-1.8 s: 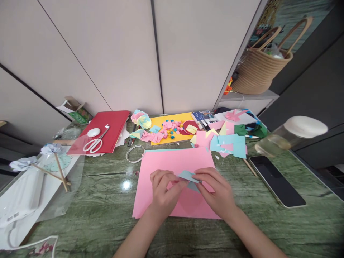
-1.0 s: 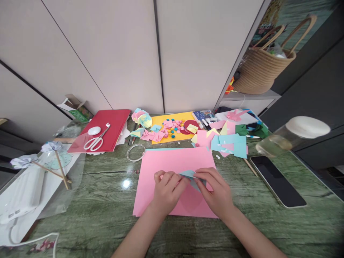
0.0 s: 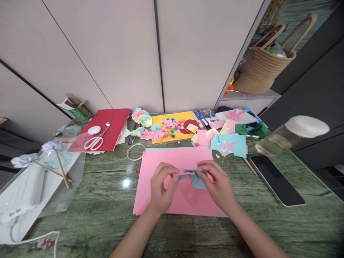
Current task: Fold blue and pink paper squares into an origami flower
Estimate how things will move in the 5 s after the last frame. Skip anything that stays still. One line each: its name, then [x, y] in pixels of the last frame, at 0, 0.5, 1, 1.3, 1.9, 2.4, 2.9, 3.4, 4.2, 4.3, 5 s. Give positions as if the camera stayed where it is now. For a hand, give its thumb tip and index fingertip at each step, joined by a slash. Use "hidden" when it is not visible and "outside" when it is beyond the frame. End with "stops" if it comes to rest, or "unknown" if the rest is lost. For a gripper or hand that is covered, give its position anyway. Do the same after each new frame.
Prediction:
blue and pink origami flower: [190, 177] [193, 175] [191, 173] [194, 175] [195, 177] [197, 178] [198, 183] [197, 184] [195, 174] [193, 175] [187, 170]
left hand: [177, 176]/[181, 173] [184, 180]/[189, 176] [188, 187]/[194, 184] [188, 187]/[187, 175] [183, 176]/[187, 174] [189, 183]/[192, 176] [190, 186]/[194, 183] [190, 190]/[194, 185] [183, 173]/[183, 167] [180, 169]/[182, 166] [183, 169]/[185, 165]
right hand: [200, 173]/[197, 172] [200, 173]/[196, 167] [194, 182]/[195, 186] [197, 175]/[195, 181] [198, 176]/[198, 181] [200, 174]/[199, 179] [198, 179]/[202, 184] [199, 178]/[197, 183] [203, 177]/[204, 185] [201, 180]/[199, 187] [196, 176]/[188, 178]

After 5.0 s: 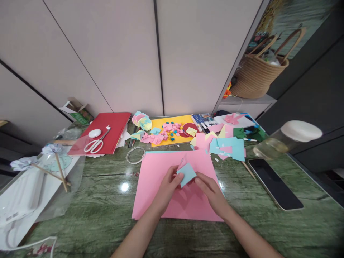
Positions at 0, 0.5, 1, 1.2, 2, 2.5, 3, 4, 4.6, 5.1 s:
blue and pink origami flower: [186, 173] [192, 169] [188, 171] [180, 170] [178, 173] [178, 173] [192, 169] [192, 174] stops
thin white tape roll: [135, 156] [135, 156] [135, 156] [135, 156] [135, 156] [135, 156] [135, 156] [183, 173] [180, 174] [178, 174]
left hand: [182, 173]/[184, 169] [178, 171]/[179, 165] [182, 175]/[185, 167] [181, 175]/[180, 169] [182, 177]/[179, 171] [183, 179]/[175, 174] [175, 176]/[178, 176] [189, 187]/[192, 186] [187, 185]/[189, 185] [186, 186]/[188, 187]
right hand: [195, 180]/[187, 182] [201, 173]/[199, 174] [198, 175]/[194, 177] [199, 174]/[198, 166] [192, 187]/[188, 186] [191, 187]/[188, 187] [204, 175]/[201, 174] [193, 187]/[190, 169] [200, 180]/[194, 173] [197, 180]/[193, 179]

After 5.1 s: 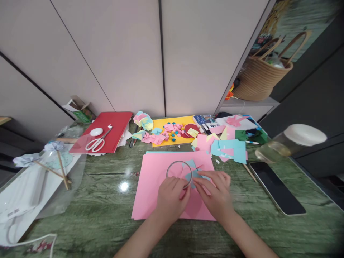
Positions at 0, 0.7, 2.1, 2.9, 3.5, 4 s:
blue and pink origami flower: [193, 173] [194, 175] [190, 172] [179, 171] stops
thin white tape roll: [179, 175] [182, 181] [128, 158] stops
left hand: [187, 187]/[188, 188] [191, 200]/[195, 200] [192, 183]/[194, 181] [181, 177]/[181, 172] [182, 176]/[180, 174] [181, 177]/[180, 171]
right hand: [198, 182]/[194, 180] [201, 185]/[200, 187] [205, 178]/[206, 166] [191, 193]/[186, 175] [199, 195]/[184, 175] [199, 190]/[185, 174]

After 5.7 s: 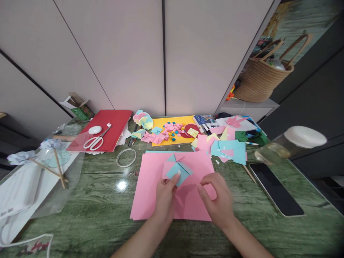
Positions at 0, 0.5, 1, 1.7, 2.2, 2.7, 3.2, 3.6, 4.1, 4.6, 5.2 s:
blue and pink origami flower: [177, 169] [189, 176] [190, 176] [189, 176] [188, 176] [183, 175] [182, 176] [184, 173] [188, 174] [184, 173] [184, 173]
left hand: [178, 174]/[178, 174] [192, 185]/[193, 178] [193, 186]/[194, 178] [190, 183]/[192, 177] [191, 184]/[192, 177] [187, 180]/[185, 173] [191, 184]/[185, 177] [191, 183]/[191, 178] [188, 180]/[192, 182] [188, 182]/[187, 175] [189, 182]/[184, 173]
right hand: [199, 186]/[200, 186] [194, 180]/[191, 175] [194, 179]/[191, 177] [192, 181]/[188, 177] [193, 179]/[188, 175] [199, 183]/[197, 180] [195, 181]/[193, 181] [196, 181]/[195, 180] [196, 181]/[196, 177] [196, 181]/[195, 179] [195, 182]/[194, 179]

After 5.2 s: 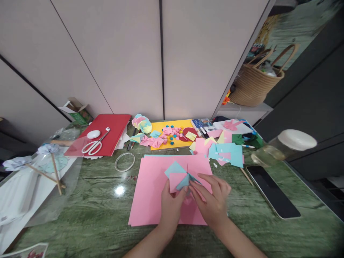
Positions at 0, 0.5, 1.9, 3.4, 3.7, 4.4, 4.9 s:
left hand: [187, 186]/[182, 177] [187, 185]/[182, 177] [183, 184]/[179, 172] [181, 183]/[174, 183] [181, 182]/[175, 178] [184, 185]/[177, 174] [184, 187]/[179, 175]
right hand: [193, 186]/[192, 183] [195, 185]/[192, 183] [241, 166]/[235, 160] [191, 189]/[192, 193] [188, 190]/[187, 192] stops

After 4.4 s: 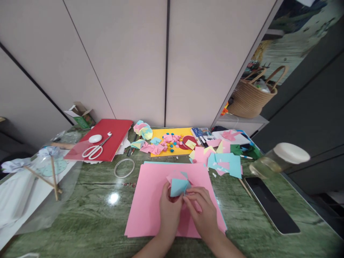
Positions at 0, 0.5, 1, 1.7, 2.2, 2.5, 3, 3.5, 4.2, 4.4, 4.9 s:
blue and pink origami flower: [179, 184] [180, 184] [180, 185] [182, 185] [184, 185] [182, 182] [179, 181] [190, 183] [189, 185] [189, 186] [191, 188]
left hand: [183, 194]/[177, 182] [183, 196]/[179, 183] [184, 196]/[179, 185] [186, 194]/[181, 182] [187, 199]/[180, 183] [181, 192]/[176, 182] [175, 184]/[177, 180] [185, 192]/[189, 191] [186, 195]/[185, 184] [188, 196]/[186, 187] [188, 198]/[188, 190]
right hand: [187, 198]/[186, 200] [186, 198]/[185, 200] [186, 199]/[185, 200] [187, 196]/[187, 197] [187, 201]/[182, 194] [186, 210]/[182, 193] [192, 189]/[192, 188] [192, 192]/[189, 189] [195, 193]/[195, 183] [196, 194]/[194, 187] [198, 190]/[196, 182]

